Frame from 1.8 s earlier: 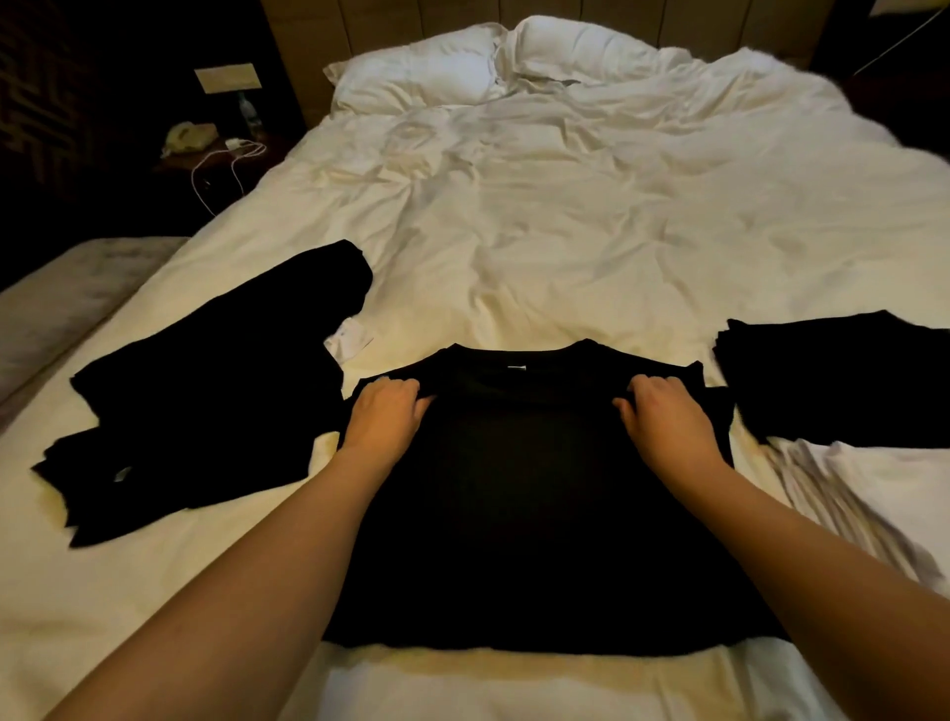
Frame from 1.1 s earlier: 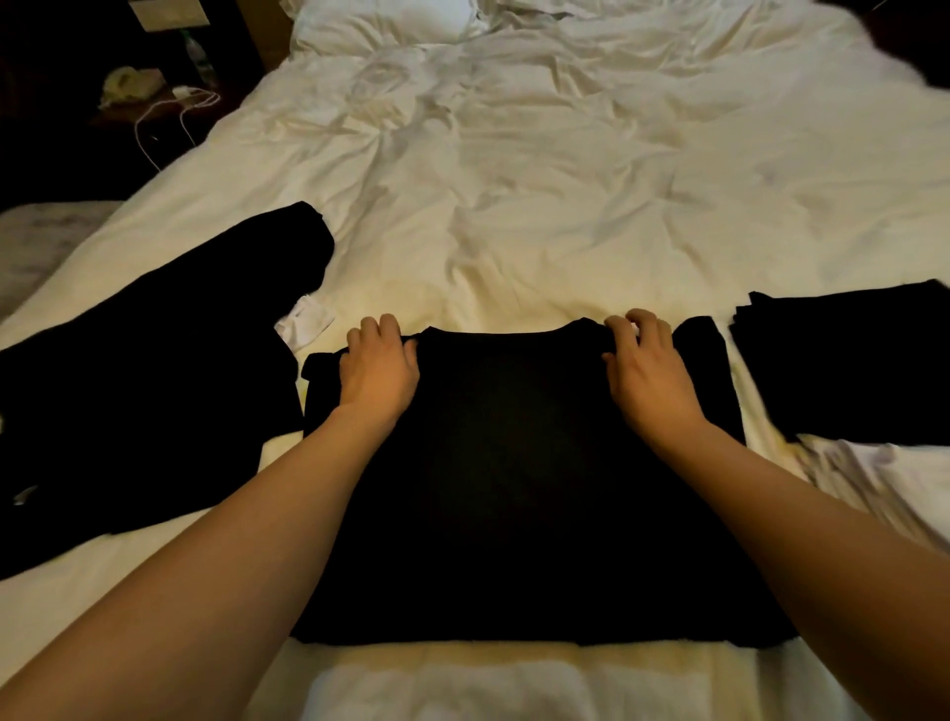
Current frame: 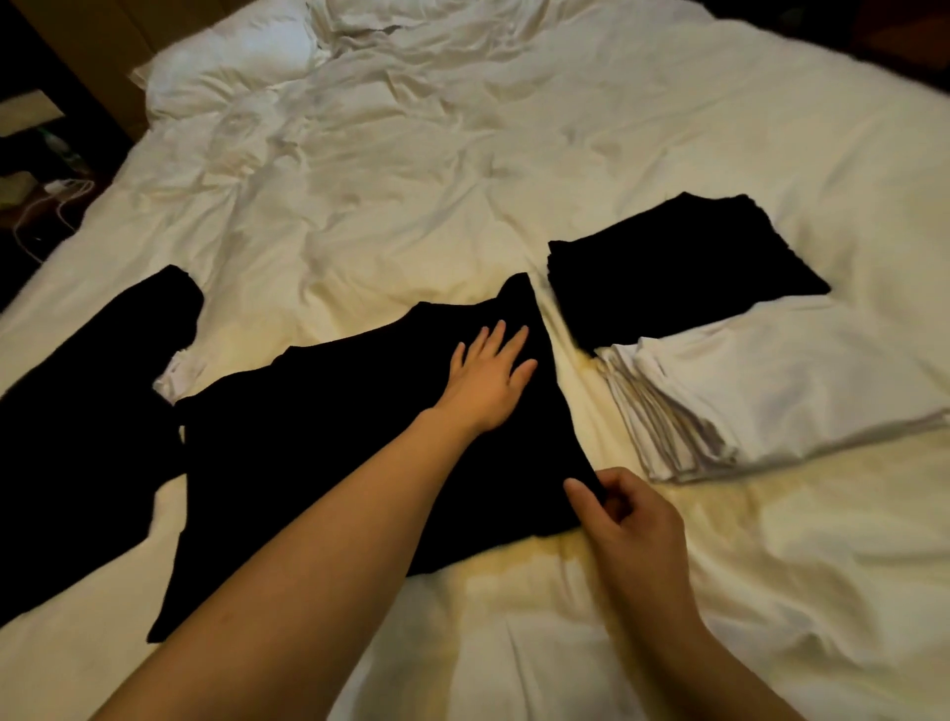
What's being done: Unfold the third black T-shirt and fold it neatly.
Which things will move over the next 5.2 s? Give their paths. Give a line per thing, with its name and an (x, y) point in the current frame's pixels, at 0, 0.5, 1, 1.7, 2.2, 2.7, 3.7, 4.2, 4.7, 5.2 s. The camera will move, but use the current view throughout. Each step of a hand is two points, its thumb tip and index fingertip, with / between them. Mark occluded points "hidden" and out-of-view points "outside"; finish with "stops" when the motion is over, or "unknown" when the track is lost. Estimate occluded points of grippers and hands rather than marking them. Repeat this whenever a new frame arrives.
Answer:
plain black T-shirt: (389, 439) (441, 444) (446, 449) (397, 449) (397, 449) (377, 456) (334, 483) (340, 483) (325, 492) (332, 496)
left hand: (529, 359)/(520, 326) (540, 310)/(517, 290) (542, 310)/(523, 311) (508, 404)/(478, 358) (285, 561)/(275, 523) (196, 618)/(195, 620) (153, 617)/(170, 639) (186, 621)/(159, 646) (105, 642)/(107, 654) (148, 623)/(158, 676)
right hand: (570, 484)/(574, 497) (580, 485)/(610, 507) (597, 482)/(623, 525) (574, 499)/(580, 483) (444, 567)/(445, 530) (268, 516)/(279, 470) (169, 389)/(187, 383) (198, 401)/(209, 371) (206, 403)/(220, 377) (204, 414)/(222, 401)

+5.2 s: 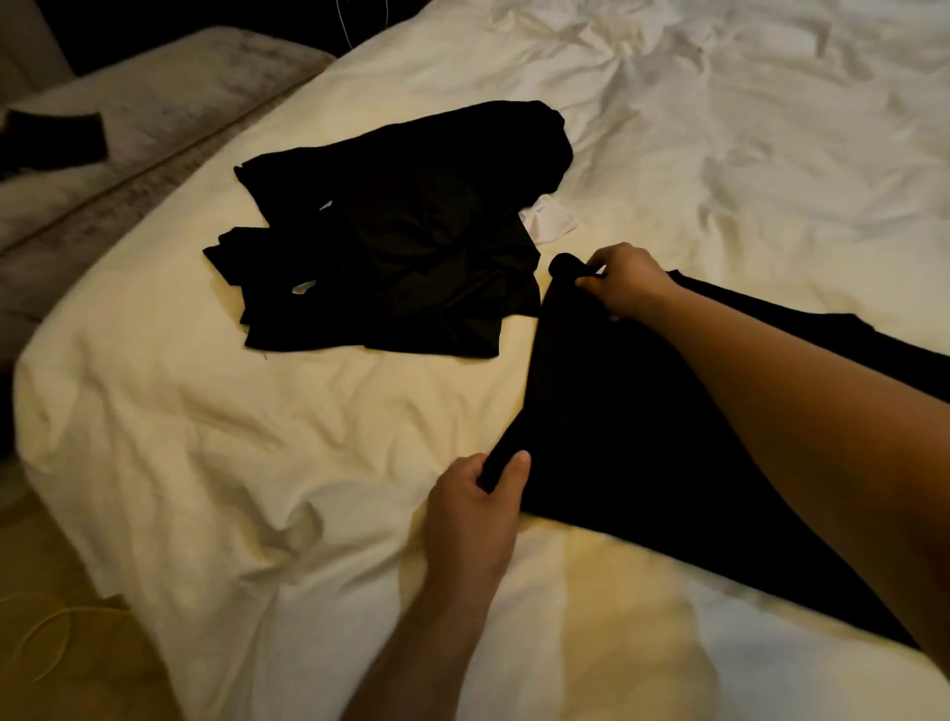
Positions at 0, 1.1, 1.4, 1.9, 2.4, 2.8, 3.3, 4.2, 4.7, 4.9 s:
plain black T-shirt: (705, 446) (711, 432) (780, 447) (780, 447) (794, 452) (836, 549) outside (781, 583) (742, 550) (743, 553)
left hand: (516, 446)/(500, 495) (480, 438)/(463, 444) (535, 473)/(536, 453) (637, 557)/(632, 501) (574, 517)/(599, 475) (592, 586)/(589, 557) outside (664, 451)/(614, 449) (621, 393)/(582, 423) (625, 394)/(585, 405)
right hand: (580, 278)/(589, 274) (577, 300)/(589, 262) (645, 405)/(664, 351) (828, 636)/(861, 588) (853, 617)/(860, 583) outside/(924, 704) outside (915, 547)/(949, 585) (881, 486)/(913, 522) (911, 477)/(923, 507)

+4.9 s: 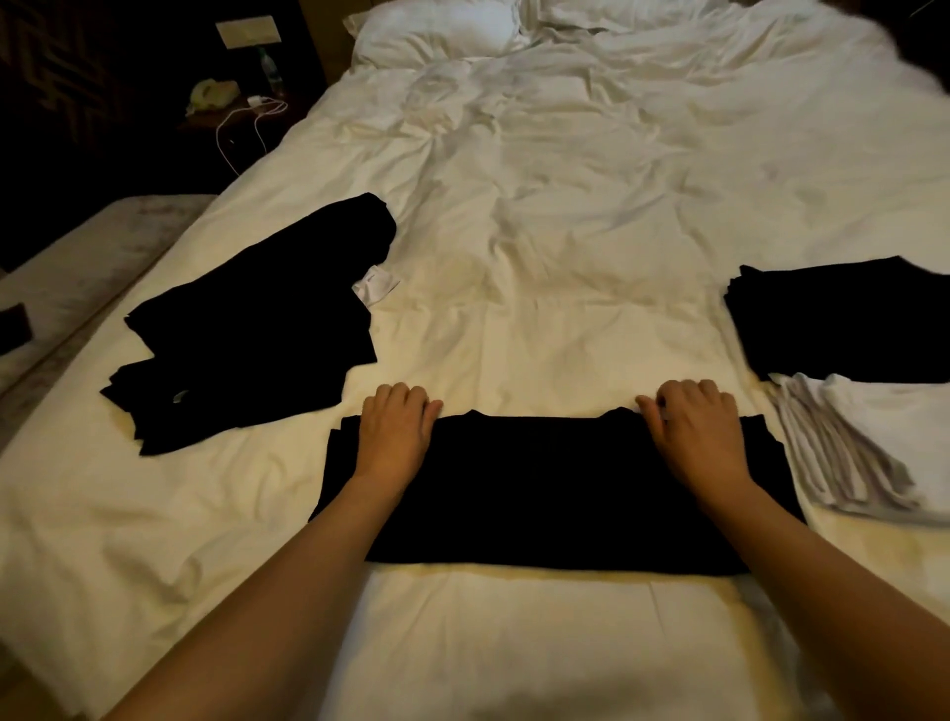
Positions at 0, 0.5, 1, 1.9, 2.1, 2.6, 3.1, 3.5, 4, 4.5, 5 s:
plain black T-shirt: (549, 494) (553, 498) (553, 498) (538, 499) (539, 502) (519, 500) (484, 492) (440, 485) (436, 487) (463, 485) (657, 440)
left hand: (433, 400)/(417, 418) (504, 476)/(472, 414) (445, 484)/(400, 426) (746, 526)/(732, 489) (797, 515)/(747, 474) (686, 472)/(682, 476) (516, 446)/(518, 437) (352, 451)/(351, 457) (355, 462)/(344, 484) (383, 475)/(397, 486) (594, 425)/(600, 419)
right hand: (648, 395)/(670, 415) (579, 478)/(596, 419) (658, 485)/(686, 433) (755, 516)/(790, 512) (749, 512)/(773, 527) (715, 564)/(706, 519) (592, 499)/(585, 468) (488, 489)/(488, 460) (494, 468)/(509, 467) (533, 462)/(530, 446) (787, 422)/(783, 401)

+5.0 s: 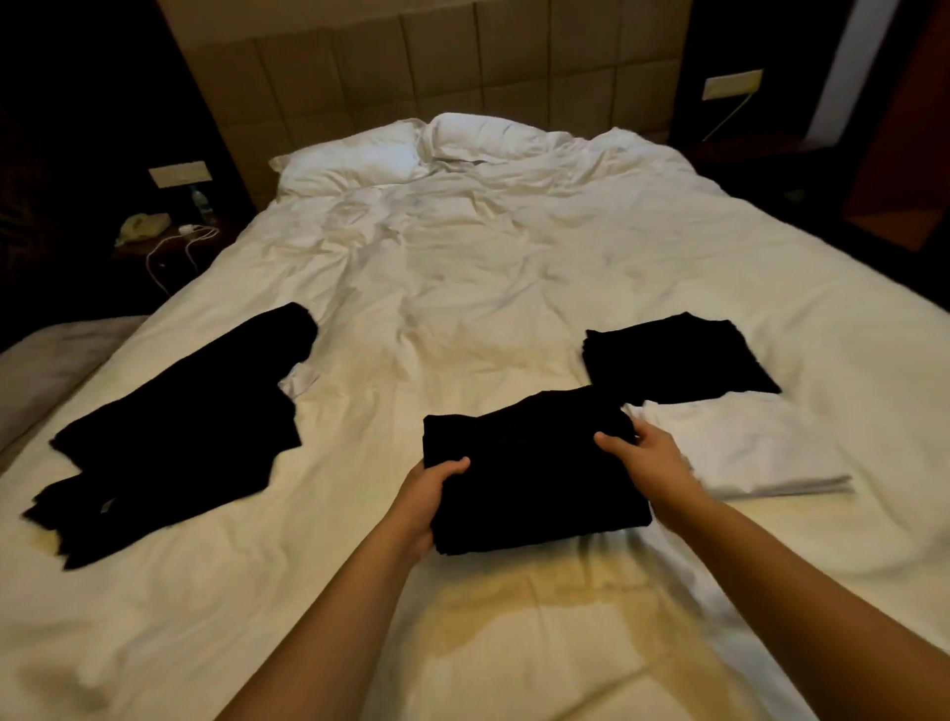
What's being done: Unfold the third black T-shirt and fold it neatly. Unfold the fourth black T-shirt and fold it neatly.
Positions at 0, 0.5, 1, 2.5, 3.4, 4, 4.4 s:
plain black T-shirt: (534, 473) (623, 403) (658, 371) (651, 361) stops
black T-shirt with printed lettering: (171, 498) (171, 498) (171, 498) (171, 498) (171, 498) (190, 498) (189, 507)
left hand: (468, 464)/(477, 460) (585, 376)/(584, 376) (625, 350)/(616, 354) (543, 395)/(525, 369) (283, 487)/(271, 463) (209, 504)/(216, 499) (227, 517)/(224, 513)
right hand: (598, 438)/(596, 424) (717, 351)/(718, 342) (738, 325)/(746, 315) (571, 387)/(582, 357) (307, 494)/(322, 457) (247, 496)/(244, 472) (269, 491)/(262, 497)

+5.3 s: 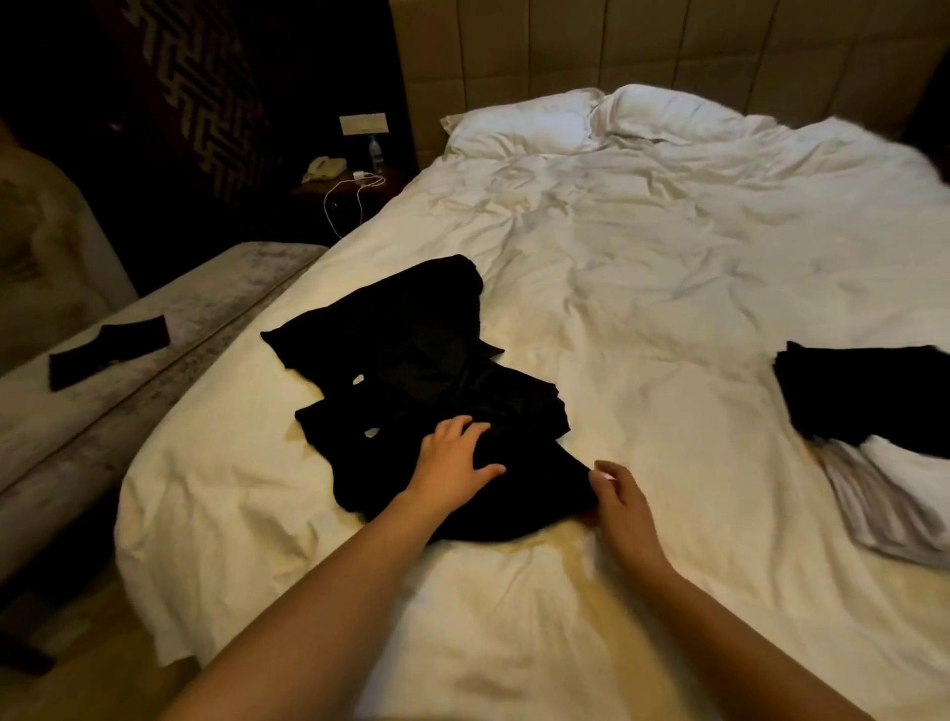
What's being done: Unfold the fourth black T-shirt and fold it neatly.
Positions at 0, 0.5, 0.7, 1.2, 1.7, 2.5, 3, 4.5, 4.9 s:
black T-shirt with printed lettering: (482, 483) (480, 480) (482, 472) (490, 479) (485, 473) (484, 459) (501, 442) (578, 482) (580, 504)
crumpled black T-shirt: (438, 401) (426, 389) (417, 365) (411, 378) (419, 356) (364, 358) (379, 384) stops
left hand: (503, 460)/(485, 417) (440, 413)/(456, 393) (417, 380)/(421, 364) (479, 410)/(463, 385) (442, 382)/(444, 369) (379, 340)/(358, 331) (414, 403)/(383, 364) (415, 401)/(396, 375) (497, 411)/(482, 396)
right hand: (590, 472)/(585, 471) (552, 434)/(544, 434) (575, 429)/(570, 423) (569, 435)/(562, 428) (569, 425)/(563, 418) (558, 410)/(560, 411) (581, 413)/(585, 402) (594, 461)/(584, 452) (637, 479)/(629, 478)

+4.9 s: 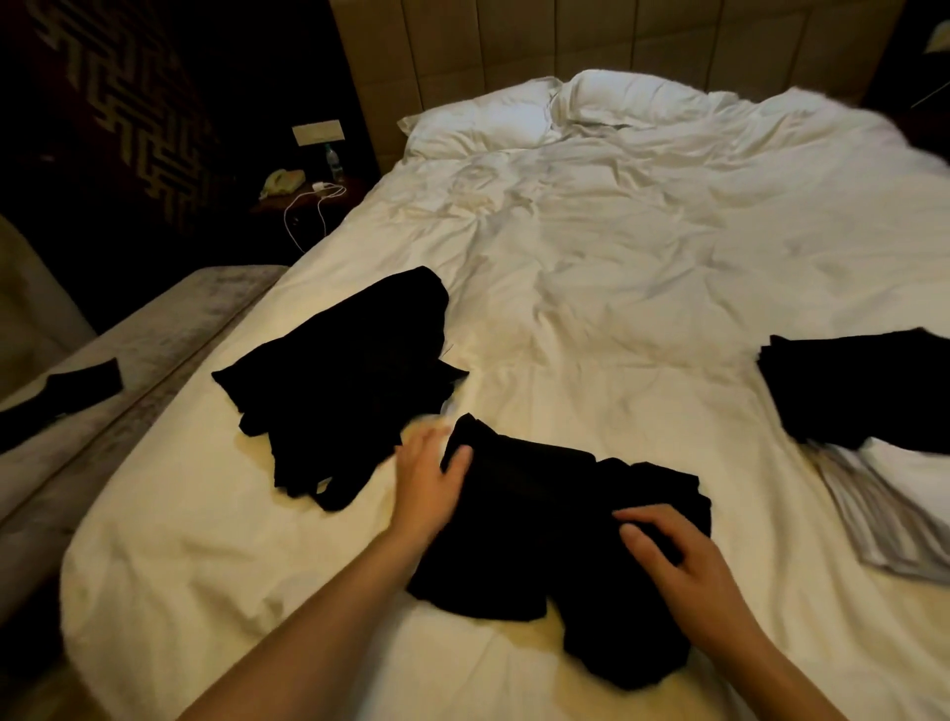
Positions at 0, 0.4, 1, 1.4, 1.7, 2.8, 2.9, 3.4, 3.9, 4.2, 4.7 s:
black T-shirt with printed lettering: (564, 543) (574, 551) (604, 561) (609, 568) (620, 587) (636, 578) (636, 573) (652, 547) (649, 523) (662, 527) (660, 526)
left hand: (465, 446)/(449, 428) (596, 576)/(571, 513) (550, 514)/(547, 516) (584, 574)/(577, 562) (587, 483)/(589, 498) (505, 422)/(502, 430) (480, 409)/(473, 412) (456, 353)/(442, 375) (464, 307)/(458, 319) (461, 328)/(474, 354) (465, 305)/(477, 324)
right hand: (619, 525)/(610, 520) (662, 557)/(671, 528) (676, 563)/(720, 516) (684, 564)/(672, 563) (714, 490)/(698, 505) (782, 468)/(767, 472) (806, 440)/(788, 457) (927, 354)/(886, 374) (893, 317)/(860, 323) (902, 311)/(917, 343) (894, 356)/(870, 363)

